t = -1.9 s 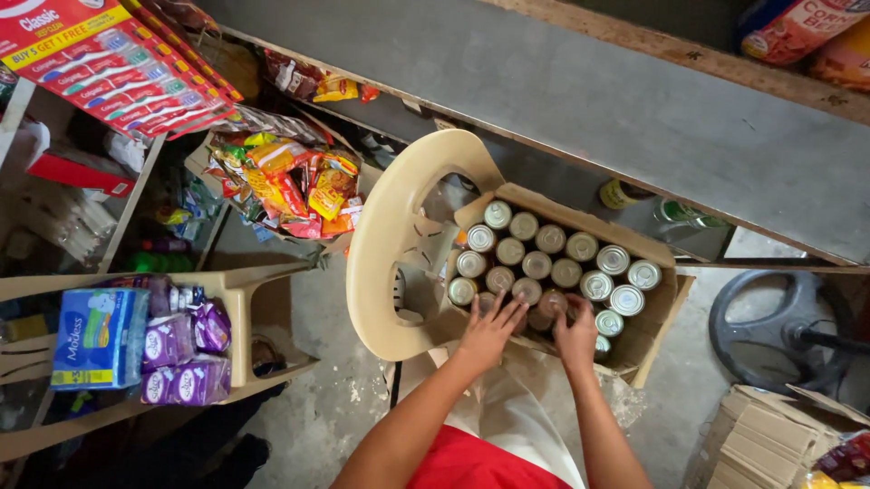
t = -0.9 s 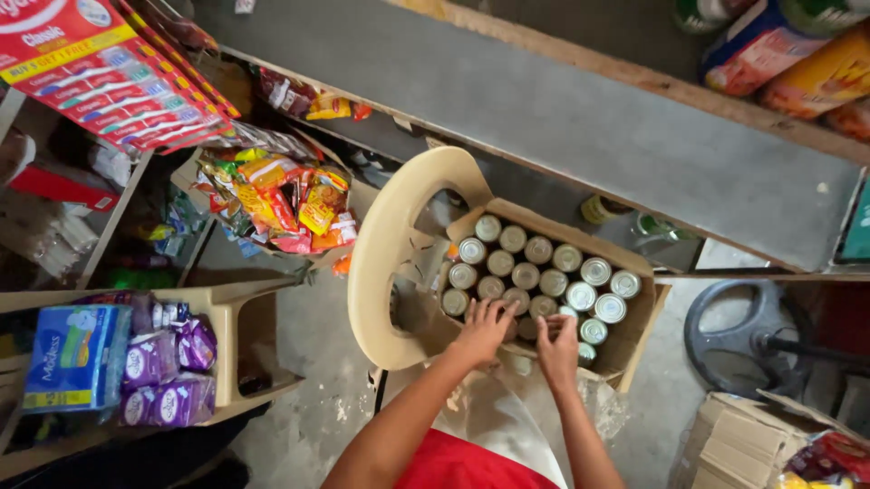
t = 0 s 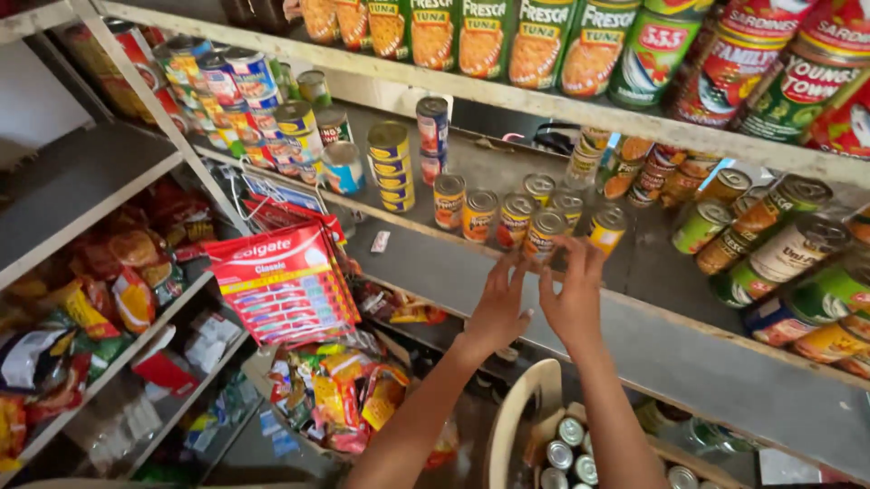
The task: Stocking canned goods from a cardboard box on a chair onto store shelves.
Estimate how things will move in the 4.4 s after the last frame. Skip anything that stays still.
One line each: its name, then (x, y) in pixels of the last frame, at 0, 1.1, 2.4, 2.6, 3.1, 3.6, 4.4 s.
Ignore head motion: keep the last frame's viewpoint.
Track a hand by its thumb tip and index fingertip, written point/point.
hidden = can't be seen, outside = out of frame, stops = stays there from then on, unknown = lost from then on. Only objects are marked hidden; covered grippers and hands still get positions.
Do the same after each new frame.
orange Argentina can: (544, 235) (659, 435) outside hidden hidden hidden hidden
yellow and red Argentina can: (515, 220) (515, 220) (515, 220) (515, 220) (515, 220) (512, 212) (530, 261)
left hand: (528, 314)/(525, 260) (633, 432)/(623, 402) outside outside (552, 393)/(545, 347) (517, 307)/(506, 256) (493, 289)/(508, 281)
right hand: (548, 268)/(559, 236) (673, 441)/(676, 416) outside outside (554, 372)/(549, 359) (522, 230)/(519, 218) (541, 275)/(560, 262)

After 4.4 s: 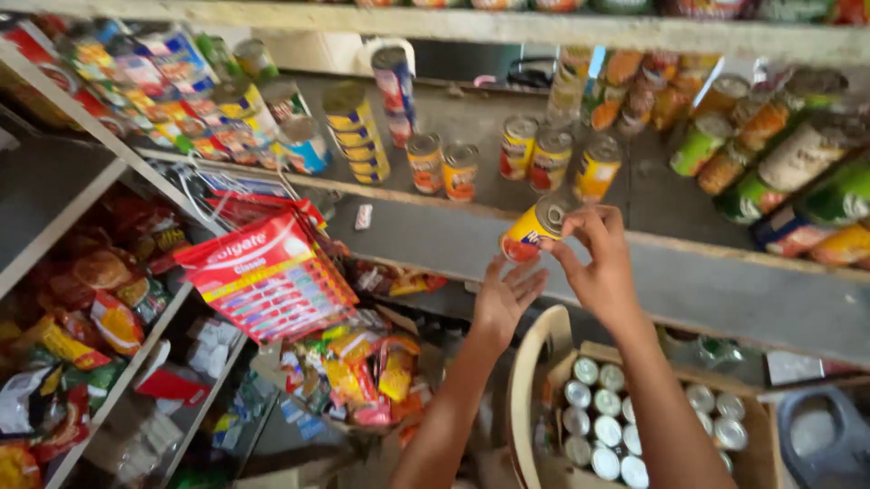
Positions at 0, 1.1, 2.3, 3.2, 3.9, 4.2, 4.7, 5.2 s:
yellow and red Argentina can: (533, 231) (762, 464) hidden hidden hidden hidden hidden hidden
orange Argentina can: (461, 173) (461, 173) (461, 173) (475, 185) (615, 342) (701, 443) (789, 488) (782, 479)
left hand: (496, 264)/(510, 252) outside/(688, 460) (594, 340)/(585, 300) (453, 247)/(445, 198) (581, 331)/(610, 337) (664, 413)/(676, 429) outside/(745, 474) outside/(727, 477)
right hand: (548, 246)/(568, 229) (766, 483)/(765, 446) (605, 342)/(612, 310) (464, 196)/(479, 152) (625, 358)/(637, 311) (737, 472)/(732, 425) outside/(802, 468) outside/(792, 463)

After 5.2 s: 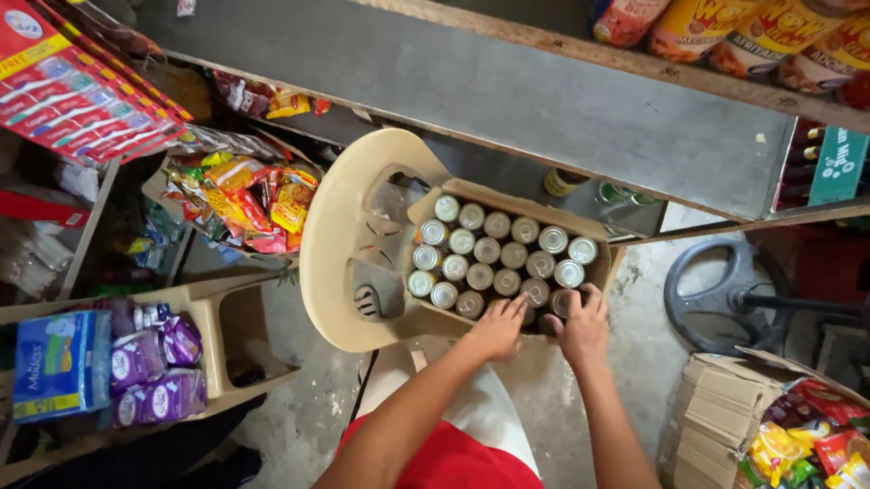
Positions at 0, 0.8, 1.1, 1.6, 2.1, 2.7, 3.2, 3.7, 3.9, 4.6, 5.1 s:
orange Argentina can: (564, 303) hidden hidden hidden hidden hidden (519, 281) (519, 281) (519, 281) hidden hidden
orange Argentina can: outside outside outside outside (222, 23) (456, 294) (524, 302) (513, 307) (512, 307) hidden hidden
left hand: (516, 346)/(524, 301) (291, 185)/(273, 127) (139, 52)/outside outside (195, 54)/outside (440, 313)/(454, 275) (459, 349)/(486, 320) (453, 338)/(478, 300) (450, 345)/(478, 302) (354, 180)/(343, 126) outside
right hand: (554, 317)/(570, 291) (282, 177)/(263, 139) (144, 65)/outside (176, 63)/outside (299, 73)/(284, 20) (450, 313)/(464, 280) (508, 314)/(536, 288) (504, 312)/(534, 296) (510, 311)/(530, 297) (400, 197)/(398, 175) outside

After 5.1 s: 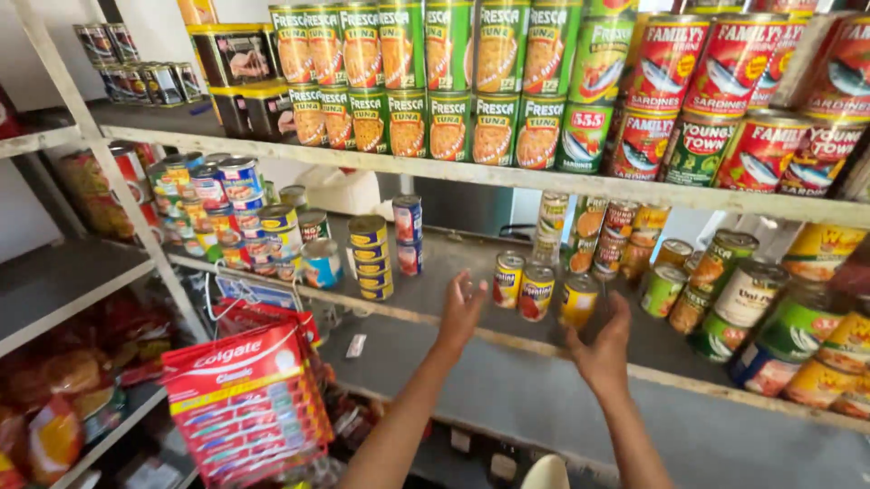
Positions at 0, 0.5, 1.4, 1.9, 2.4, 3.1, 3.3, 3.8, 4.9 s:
yellow and red Argentina can: (507, 280) (505, 288) (488, 282) (618, 452) outside outside outside outside hidden
left hand: (492, 290)/(468, 270) (521, 311)/(523, 283) (517, 287)/(496, 272) outside/(605, 420) outside outside outside outside outside
right hand: (573, 329)/(612, 295) (546, 323)/(557, 295) (610, 344)/(646, 322) (610, 460)/(618, 419) outside outside outside outside outside

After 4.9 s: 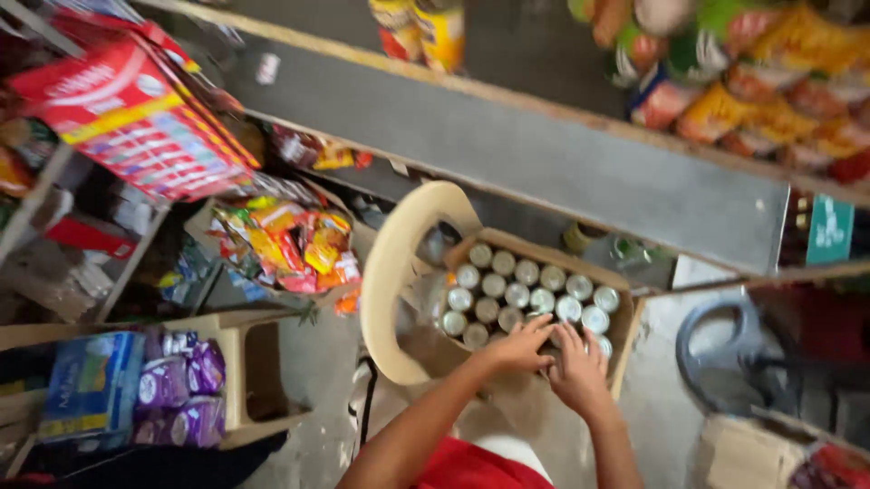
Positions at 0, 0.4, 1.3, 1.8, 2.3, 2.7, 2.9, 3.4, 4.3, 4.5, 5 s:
yellow and red Argentina can: (396, 27) (396, 27) (396, 27) (396, 27) (396, 27) (396, 27) (396, 27) (396, 27) (414, 25) (451, 68) (558, 232)
yellow and red Argentina can: (440, 34) (440, 34) (435, 58) (487, 251) (495, 273) (517, 265) (514, 264) (487, 271) stops
left hand: (551, 366)/(557, 322) (496, 229)/(499, 187) (406, 88)/(428, 80) (483, 222)/(502, 255) (503, 284)/(501, 273) (517, 286)/(509, 263) (513, 292)/(516, 271) (461, 195)/(471, 180) (382, 73)/(392, 53) (401, 94)/(413, 77) (513, 236)/(534, 226)
right hand: (553, 365)/(560, 325) (493, 241)/(502, 190) (446, 85)/(463, 72) (496, 254)/(515, 228) (493, 330)/(506, 285) (504, 324)/(508, 285) (506, 317)/(506, 282) (438, 215)/(435, 174) (396, 46)/(456, 1) (435, 77)/(508, 48) (553, 229)/(591, 219)

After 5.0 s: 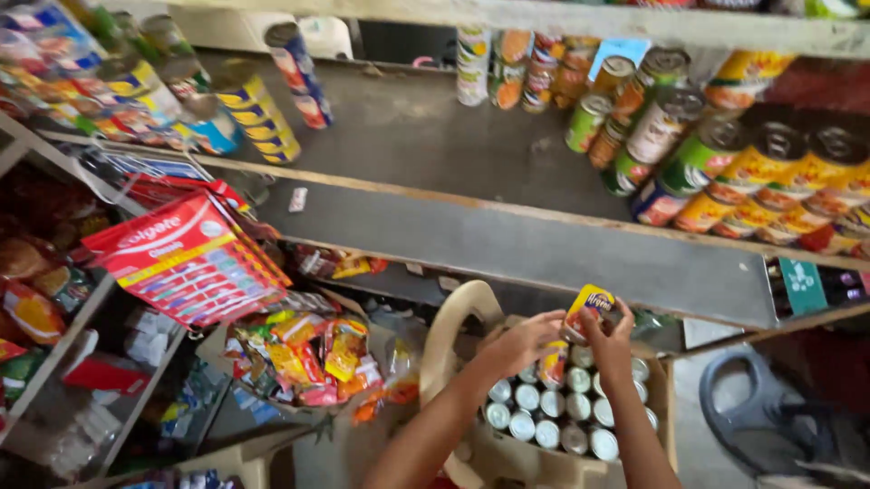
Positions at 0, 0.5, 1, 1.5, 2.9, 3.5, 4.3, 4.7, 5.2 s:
yellow and red Argentina can: (589, 311) (593, 365) (582, 359) hidden hidden (579, 363) (572, 368) stops
yellow and red Argentina can: (552, 363) (561, 350) (563, 353) hidden (576, 359) (556, 359) (546, 363) stops
yellow-orange Wow Ulam can: hidden hidden hidden (758, 149) (633, 346) (607, 374) stops
left hand: (552, 320)/(567, 309) (562, 404)/(548, 361) (567, 402)/(545, 357) (628, 326)/(630, 292) (636, 352)/(641, 346) (590, 395)/(579, 352) (563, 396)/(575, 350) (581, 404)/(561, 350) (650, 296)/(639, 248)
right hand: (586, 310)/(616, 296) (582, 364)/(613, 358) (585, 374)/(595, 351) (642, 322)/(649, 296) (666, 366)/(674, 339) (610, 394)/(621, 341) (607, 391)/(614, 337) (590, 390)/(620, 342) (743, 260)/(759, 234)

